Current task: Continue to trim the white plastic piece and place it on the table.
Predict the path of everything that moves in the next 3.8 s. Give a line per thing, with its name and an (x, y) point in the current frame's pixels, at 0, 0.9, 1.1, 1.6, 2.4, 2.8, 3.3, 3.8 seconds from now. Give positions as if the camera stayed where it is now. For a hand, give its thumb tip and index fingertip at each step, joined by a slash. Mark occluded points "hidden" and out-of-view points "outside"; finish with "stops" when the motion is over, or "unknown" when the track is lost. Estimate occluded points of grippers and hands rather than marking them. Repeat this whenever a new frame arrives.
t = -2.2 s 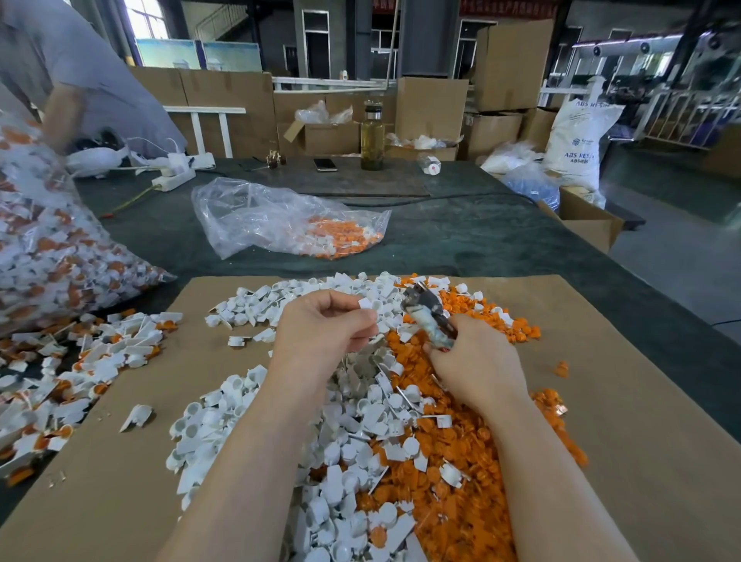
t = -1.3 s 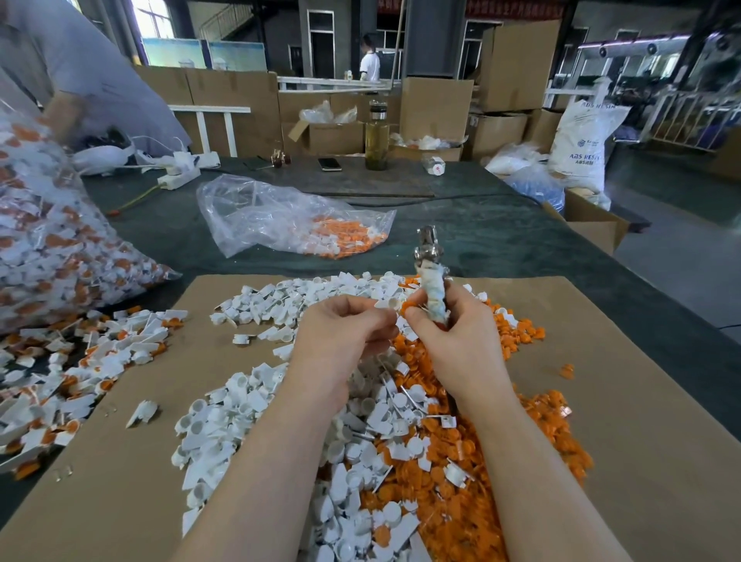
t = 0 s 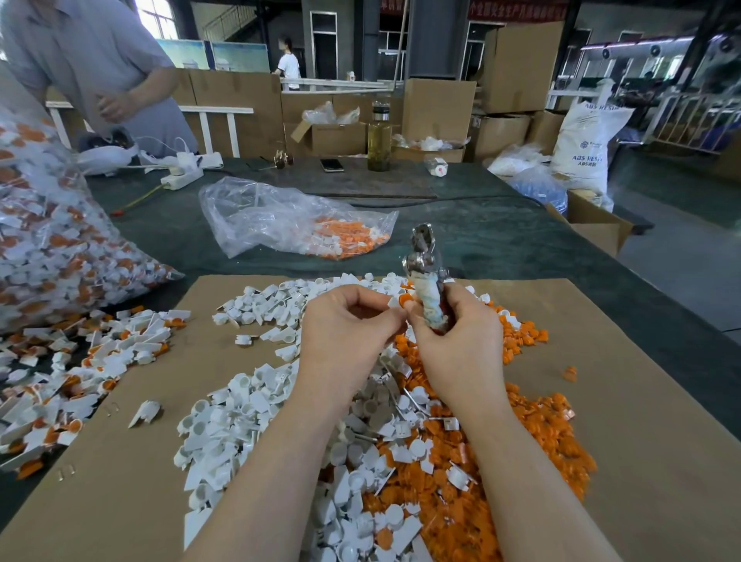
metal cutters with taped red handles: (427, 282) (422, 313) (417, 310) (420, 285) (412, 316) (408, 317) (419, 307) (452, 319)
small white plastic piece: (394, 304) (372, 289) (376, 288) (390, 304) (372, 286) (370, 286) (262, 290) hidden
small orange plastic insert: (405, 300) (379, 290) (383, 291) (399, 304) (378, 288) (376, 287) (255, 283) hidden
left hand: (402, 312)/(396, 312) (373, 293)/(370, 296) (376, 295)/(374, 298) (394, 300)/(390, 307) (372, 291)/(370, 293) (369, 292)/(370, 293) (257, 292)/(251, 289) (141, 331)/(155, 326)
right hand: (406, 299)/(418, 307) (408, 350)/(410, 342) (403, 346)/(407, 342) (398, 307)/(408, 303) (396, 351)/(405, 344) (403, 349)/(395, 353) (415, 336)/(418, 340) (455, 341)/(468, 345)

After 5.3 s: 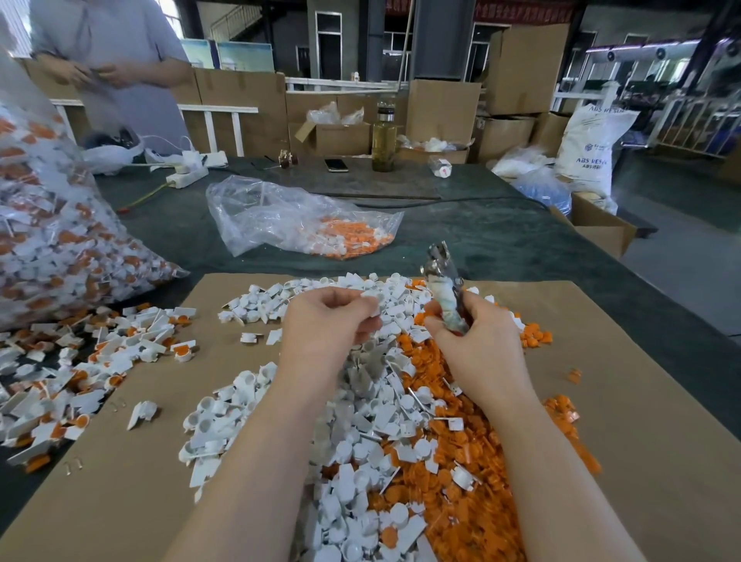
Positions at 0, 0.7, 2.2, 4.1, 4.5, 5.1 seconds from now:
metal cutters with taped red handles: (443, 290) (440, 281) (432, 297) (473, 306) (466, 326) (458, 325)
small white plastic piece: (372, 304) (403, 296) (380, 288) hidden hidden hidden
small orange plastic insert: hidden (415, 299) (388, 291) hidden hidden hidden
left hand: (377, 297)/(371, 301) (410, 296)/(406, 297) (383, 292)/(378, 293) unknown
right hand: (426, 315)/(431, 306) (417, 301)/(432, 306) (412, 330)/(416, 326) (476, 335)/(479, 345) (473, 351)/(488, 355) (457, 347)/(481, 352)

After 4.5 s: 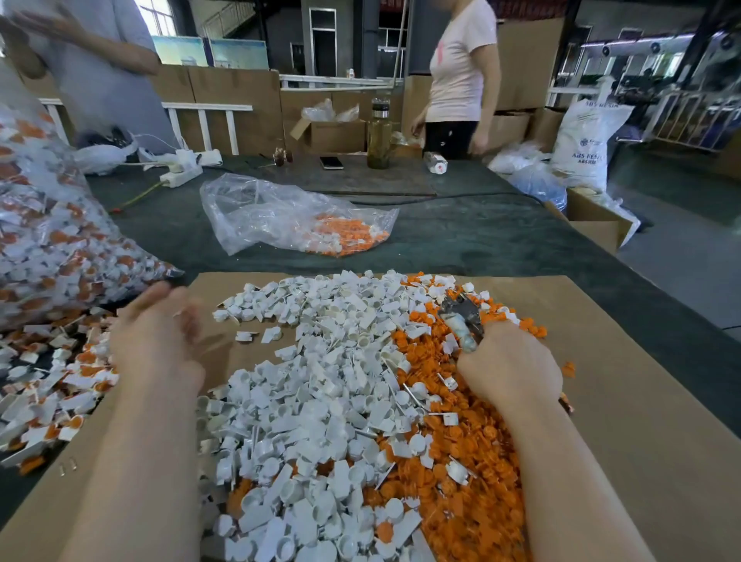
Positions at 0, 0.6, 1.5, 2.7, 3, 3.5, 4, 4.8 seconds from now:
metal cutters with taped red handles: (461, 322) (453, 321) (433, 289) (440, 278) (441, 277) (430, 281) (427, 298) (411, 312)
small white plastic piece: hidden hidden (366, 301) (399, 294) (403, 298) (398, 298) (375, 283) (368, 279)
small orange plastic insert: hidden hidden hidden (410, 296) (413, 298) (409, 298) (385, 284) (380, 279)
left hand: (184, 297)/(175, 281) (264, 339)/(277, 332) (366, 283)/(362, 290) (408, 298)/(405, 292) (409, 300)/(416, 295) (410, 299)/(410, 298) (380, 286)/(376, 282) (378, 285)/(375, 279)
right hand: (468, 347)/(482, 350) (452, 342)/(475, 348) (413, 314)/(423, 307) (411, 297)/(425, 298) (413, 296)/(426, 298) (410, 306)/(416, 303) (408, 334)/(413, 324) (403, 347)/(402, 345)

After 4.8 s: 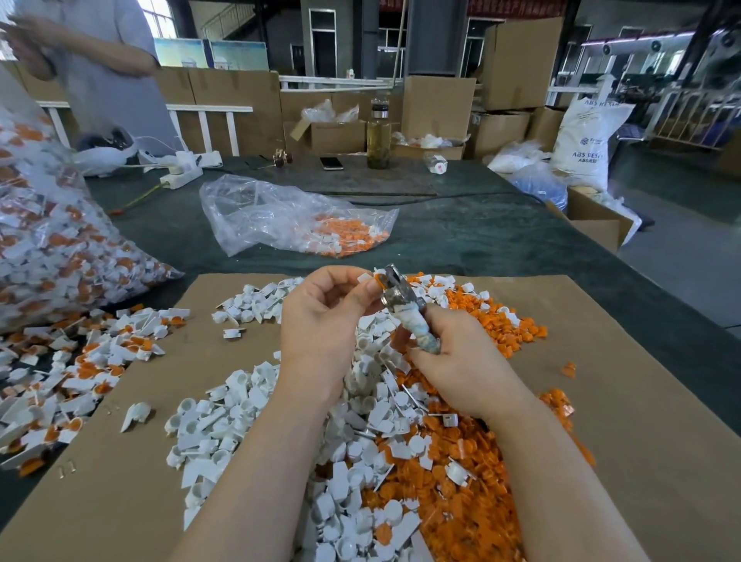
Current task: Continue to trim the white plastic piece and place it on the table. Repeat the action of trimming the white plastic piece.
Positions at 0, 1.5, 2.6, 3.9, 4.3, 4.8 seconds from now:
metal cutters with taped red handles: (410, 312) (431, 325) (433, 292) (452, 271) (440, 276) (437, 277)
small white plastic piece: hidden hidden (382, 308) (386, 299) (396, 295) (400, 293)
left hand: (377, 285)/(374, 279) (282, 348)/(296, 343) (398, 310)/(401, 309) (401, 304)/(391, 291) (409, 306)/(397, 299) (413, 303)/(403, 297)
right hand: (402, 347)/(402, 345) (431, 349)/(447, 348) (408, 317)/(420, 316) (420, 291)/(421, 286) (412, 289)/(426, 292) (411, 293)/(426, 296)

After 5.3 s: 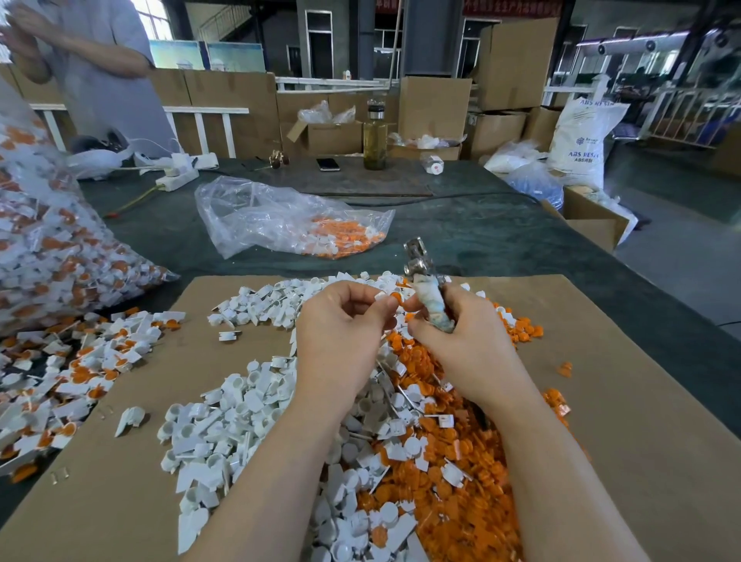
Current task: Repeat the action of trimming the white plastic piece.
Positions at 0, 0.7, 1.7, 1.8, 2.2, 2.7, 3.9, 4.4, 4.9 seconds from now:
metal cutters with taped red handles: (427, 289) (415, 314) (420, 311) (420, 311) (400, 306) (387, 304) (395, 319) (417, 285) (418, 267)
small white plastic piece: (383, 298) (371, 285) hidden hidden hidden hidden hidden hidden hidden
small orange plastic insert: (395, 298) (383, 284) hidden hidden hidden hidden hidden hidden hidden
small white plastic piece: hidden hidden hidden hidden hidden hidden (335, 335) (349, 309) (367, 302)
left hand: (392, 294)/(387, 297) (377, 289)/(375, 287) (168, 339)/(179, 325) (166, 335)/(176, 322) (395, 328)/(390, 303) (394, 295)/(377, 288) (337, 332)/(341, 319) (371, 313)/(363, 295) (372, 297)/(368, 295)
right hand: (408, 317)/(406, 303) (397, 350)/(396, 341) (415, 336)/(430, 343) (415, 335)/(431, 342) (401, 340)/(412, 334) (395, 339)/(391, 301) (406, 347)/(419, 352) (408, 316)/(420, 332) (396, 307)/(399, 314)

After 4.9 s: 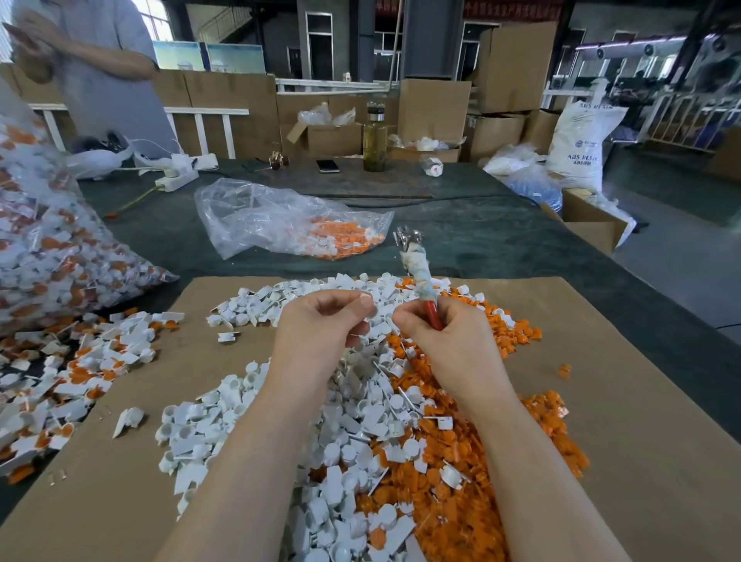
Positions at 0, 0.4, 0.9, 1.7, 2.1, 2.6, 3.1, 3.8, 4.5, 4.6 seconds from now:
metal cutters with taped red handles: (418, 269) (422, 262) (420, 259) (417, 255) (412, 279) (394, 307) (386, 311) (443, 288) (417, 318) (417, 318)
small white plastic piece: (367, 304) (375, 305) (388, 313) (384, 305) (359, 291) (340, 280) (337, 281) (181, 327) hidden hidden
small orange plastic insert: hidden (396, 307) (398, 313) (399, 308) (371, 291) (352, 280) (349, 281) (170, 328) hidden hidden
left hand: (371, 298)/(368, 296) (379, 308)/(374, 308) (391, 314)/(402, 312) (393, 301)/(388, 307) (366, 294)/(364, 294) (345, 285)/(347, 282) (344, 284)/(346, 282) (168, 332)/(183, 324) (283, 326)/(290, 319) (284, 346)/(295, 343)
right hand: (396, 308)/(399, 316) (395, 309)/(401, 303) (402, 315)/(413, 297) (400, 310)/(407, 295) (404, 329)/(403, 326) (395, 362)/(395, 344) (397, 353)/(390, 356) (445, 318)/(444, 336) (420, 339)/(433, 340) (421, 339)/(434, 339)

